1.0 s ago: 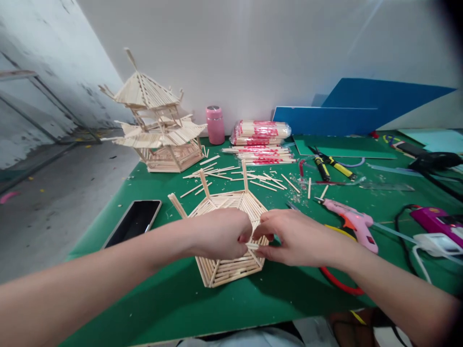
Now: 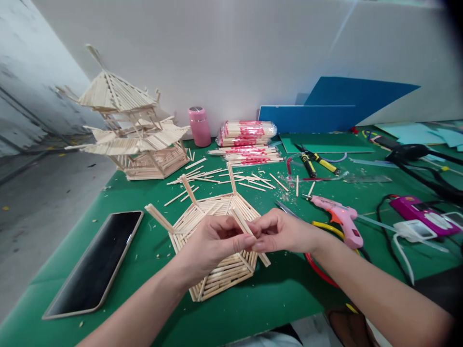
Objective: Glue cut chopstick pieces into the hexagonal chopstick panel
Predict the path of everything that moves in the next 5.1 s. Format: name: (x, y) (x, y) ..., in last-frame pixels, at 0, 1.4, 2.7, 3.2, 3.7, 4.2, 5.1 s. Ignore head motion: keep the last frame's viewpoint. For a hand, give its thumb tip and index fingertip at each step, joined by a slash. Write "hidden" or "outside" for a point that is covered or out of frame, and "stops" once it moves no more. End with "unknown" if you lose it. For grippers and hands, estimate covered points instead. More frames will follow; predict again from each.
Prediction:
short bundle of cut chopsticks: (251, 237) (214, 231) (243, 209) (245, 212) (246, 212) (226, 218) (218, 207)
pink hot glue gun: (339, 214) (339, 214) (339, 214) (339, 214) (339, 214) (341, 209) (304, 219)
left hand: (256, 240)/(261, 235) (220, 235)/(224, 231) (247, 210)/(249, 214) (248, 214)/(250, 220) (248, 215)/(250, 222) (229, 221)/(233, 222) (220, 204)/(222, 206)
right hand: (254, 254)/(252, 256) (243, 307)/(242, 265) (269, 231)/(264, 215) (289, 227)/(286, 212) (341, 230)/(342, 221) (344, 221)/(346, 220) (309, 240)/(303, 229)

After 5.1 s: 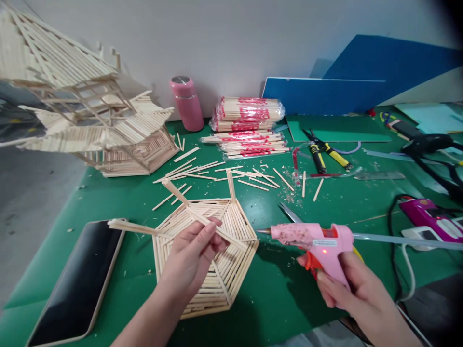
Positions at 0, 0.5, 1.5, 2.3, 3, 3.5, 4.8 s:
pink hot glue gun: (318, 242) (315, 249) (305, 250) stops
left hand: (217, 226)/(219, 225) (208, 225)/(211, 224) (215, 226)/(218, 226) stops
right hand: (323, 269)/(314, 249) (320, 280)/(310, 260) (314, 282)/(307, 265) (312, 282)/(303, 258) (313, 282)/(303, 264) (318, 285)/(307, 263) (315, 281)/(306, 255)

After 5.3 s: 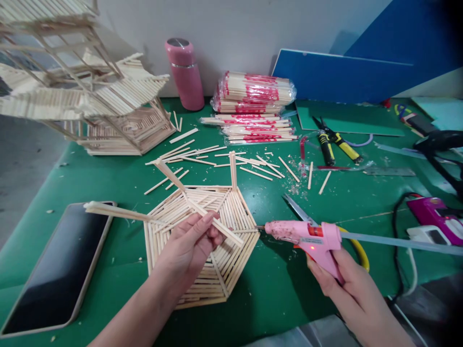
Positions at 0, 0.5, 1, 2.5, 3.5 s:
right hand: (314, 265)/(306, 248) (319, 276)/(310, 247) (316, 273)/(307, 249) (316, 274)/(304, 251) (320, 273)/(307, 254)

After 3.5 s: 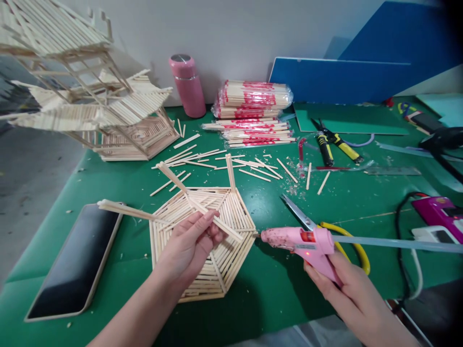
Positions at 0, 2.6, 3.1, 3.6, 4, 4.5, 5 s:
short bundle of cut chopsticks: (214, 220) (222, 216) (221, 216) (221, 217) (215, 222) (238, 217) (234, 215)
pink hot glue gun: (305, 243) hidden hidden (331, 245) (352, 200) (344, 197) (344, 197)
left hand: (216, 214)/(218, 215) (219, 211)/(224, 211) (217, 211)/(222, 210) (219, 211)/(224, 212) (214, 218)/(217, 221) (242, 222)/(248, 225) (242, 222)/(244, 215)

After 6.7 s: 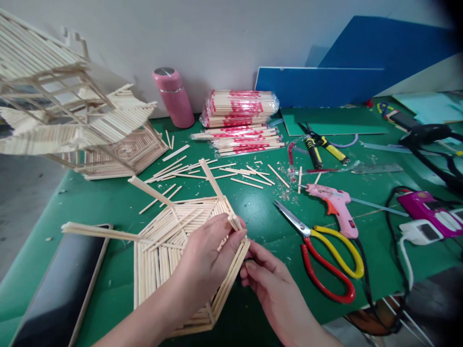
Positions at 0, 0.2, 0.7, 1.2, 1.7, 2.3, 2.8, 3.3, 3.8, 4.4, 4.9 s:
left hand: (239, 232)/(246, 237) (240, 232)/(247, 237) (232, 227)/(240, 230) (236, 234)/(243, 237) (238, 235)/(246, 235) (237, 233)/(245, 242) (237, 233)/(246, 240) (236, 234)/(245, 241) (236, 236)/(244, 243) (237, 236)/(244, 241) (237, 233)/(243, 252)
right hand: (246, 266)/(240, 247) (245, 265)/(240, 246) (245, 262)/(239, 241) (245, 260)/(239, 242) (245, 261)/(239, 243) (247, 262)/(240, 245) (244, 259)/(238, 240) (247, 253)/(238, 240) (247, 252)/(239, 240) (246, 250)/(237, 243) (249, 245)/(237, 243)

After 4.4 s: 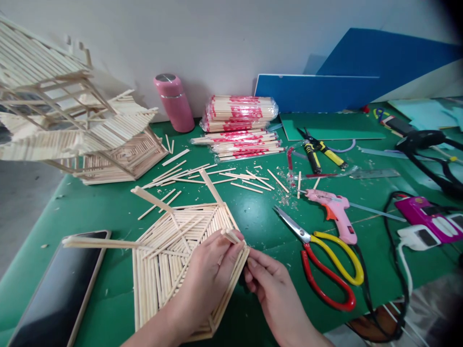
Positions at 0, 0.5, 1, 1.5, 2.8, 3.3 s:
left hand: (237, 243)/(244, 248) (237, 240)/(243, 260) (237, 243)/(244, 254) stops
right hand: (247, 257)/(237, 249) (249, 252)/(237, 250) (249, 253)/(237, 253) (249, 251)/(237, 252) (250, 249)/(241, 261) (251, 249)/(242, 259)

